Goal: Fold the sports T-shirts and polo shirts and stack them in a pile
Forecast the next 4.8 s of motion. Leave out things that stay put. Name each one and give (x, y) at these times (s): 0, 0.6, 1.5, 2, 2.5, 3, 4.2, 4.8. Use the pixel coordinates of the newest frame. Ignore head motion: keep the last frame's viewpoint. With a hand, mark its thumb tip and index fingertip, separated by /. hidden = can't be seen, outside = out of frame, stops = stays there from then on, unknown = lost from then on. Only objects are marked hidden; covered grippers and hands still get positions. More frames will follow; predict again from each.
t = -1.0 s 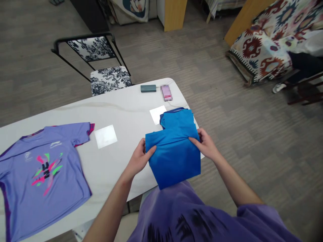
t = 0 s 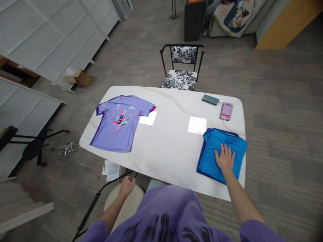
lavender printed T-shirt: (120, 122) (117, 121) (118, 124) (150, 134) (165, 139) (166, 131) stops
left hand: (135, 176)/(131, 177) (121, 145)/(121, 144) (116, 150)/(116, 151) (155, 171)/(156, 170) (162, 119)/(162, 114) (166, 106)/(163, 99) (145, 151)/(144, 140) (131, 125)/(132, 122)
right hand: (217, 152)/(222, 145) (150, 122)/(154, 123) (145, 98)/(149, 98) (184, 112)/(187, 111) (178, 120)/(182, 115) (173, 111)/(180, 105) (164, 158)/(173, 152) (140, 158)/(145, 155)

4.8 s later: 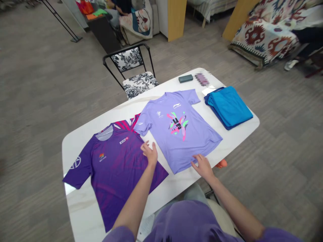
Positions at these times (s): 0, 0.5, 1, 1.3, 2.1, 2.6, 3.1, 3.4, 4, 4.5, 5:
lavender printed T-shirt: (178, 126) (180, 127) (178, 127) (178, 126) (181, 127) (184, 127) (184, 127) (184, 127) (184, 125) stops
left hand: (152, 144)/(148, 141) (138, 127)/(136, 127) (137, 128)/(133, 128) (139, 129)/(135, 131) (167, 101)/(165, 101) (180, 108)/(178, 106) (170, 125)/(163, 118) (169, 126)/(163, 117) (169, 126)/(165, 119) (169, 127)/(166, 119) (170, 128)/(165, 119)
right hand: (193, 161)/(192, 156) (171, 168)/(173, 158) (176, 173)/(176, 172) (179, 172)/(177, 171) (199, 161)/(196, 156) (196, 156)/(196, 150) (183, 109)/(182, 107) (172, 98)/(172, 95) (176, 98)/(178, 97) (180, 106)/(182, 106) (168, 106)/(167, 100)

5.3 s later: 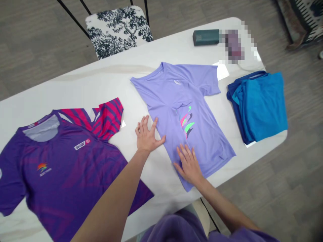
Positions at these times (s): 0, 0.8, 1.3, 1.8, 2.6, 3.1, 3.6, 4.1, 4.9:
lavender printed T-shirt: (185, 124) (185, 124) (185, 124) (187, 130) (179, 129) (182, 131) (185, 130) (185, 133) (187, 133)
left hand: (164, 137)/(157, 119) (169, 96)/(163, 84) (212, 71)/(204, 67) (221, 73)/(214, 71) (164, 89)/(158, 88) (179, 100)/(182, 93) (178, 99)/(176, 97) (177, 105)/(176, 94) (186, 86)/(179, 71)
right hand: (176, 162)/(177, 148) (196, 186)/(198, 173) (238, 164)/(244, 155) (243, 156)/(241, 155) (216, 177)/(213, 177) (217, 173)/(218, 168) (217, 177)/(215, 177) (212, 177)/(212, 166) (201, 168)/(207, 155)

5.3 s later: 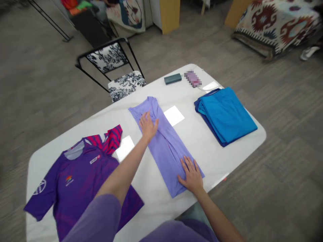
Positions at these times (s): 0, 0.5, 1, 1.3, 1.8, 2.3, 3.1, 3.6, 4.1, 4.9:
lavender printed T-shirt: (165, 145) (166, 150) (174, 176) (163, 165) (160, 140) (162, 141) (191, 166) (253, 133) (227, 115) (230, 110)
left hand: (157, 122)/(149, 115) (179, 212)/(174, 219) outside (148, 228)/(145, 229) (154, 139)/(150, 132) (142, 130)/(136, 132) (180, 227)/(166, 215) (243, 103)/(230, 106) (208, 158)/(199, 157) (112, 227)/(112, 219)
right hand: (180, 175)/(181, 160) (200, 181)/(202, 177) (223, 236)/(222, 224) (202, 187)/(202, 171) (160, 133)/(158, 124) (161, 119)/(166, 114) (245, 179)/(246, 169) (305, 90)/(300, 87) (231, 106)/(228, 96) (158, 176)/(155, 169)

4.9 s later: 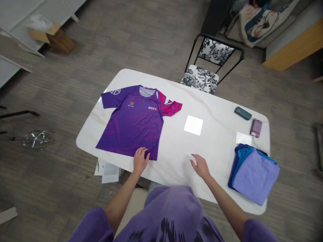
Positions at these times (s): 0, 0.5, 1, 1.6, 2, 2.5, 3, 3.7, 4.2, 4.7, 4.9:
dark purple T-shirt with pink-striped sleeve: (135, 122) (136, 122) (159, 133) (179, 139) (180, 137) (181, 136) stops
left hand: (149, 154)/(149, 151) (154, 153)/(154, 144) (178, 169)/(179, 157) (193, 144)/(188, 136) (186, 137)/(181, 129) (184, 136)/(180, 128) (184, 136)/(180, 129) (184, 136)/(180, 129) (185, 137)/(180, 129) (175, 136)/(174, 130) (169, 147)/(167, 138)
right hand: (193, 160)/(190, 154) (167, 115)/(172, 109) (193, 132)/(201, 123) (223, 133)/(224, 130) (230, 123)/(233, 125) (212, 129)/(210, 128) (197, 129)/(194, 129) (227, 132)/(231, 128) (215, 142)/(220, 136) (193, 168)/(201, 161) (191, 170)/(200, 163)

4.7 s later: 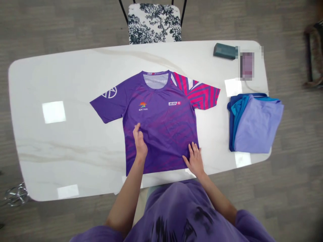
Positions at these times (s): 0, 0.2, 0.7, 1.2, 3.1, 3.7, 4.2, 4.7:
dark purple T-shirt with pink-striped sleeve: (160, 123) (160, 123) (160, 123) (160, 123) (174, 135) (174, 133) stops
left hand: (141, 134)/(139, 125) (142, 151)/(134, 141) (143, 167)/(134, 156) (143, 172)/(128, 158) (188, 91)/(184, 92) (178, 111)/(181, 101) (158, 97)/(157, 85) (180, 106)/(183, 95)
right hand: (185, 157)/(191, 146) (183, 160)/(190, 149) (181, 163)/(191, 150) (182, 166)/(192, 153) (171, 176)/(172, 173) (162, 174)/(166, 168) (153, 174)/(159, 166) (152, 174)/(158, 166)

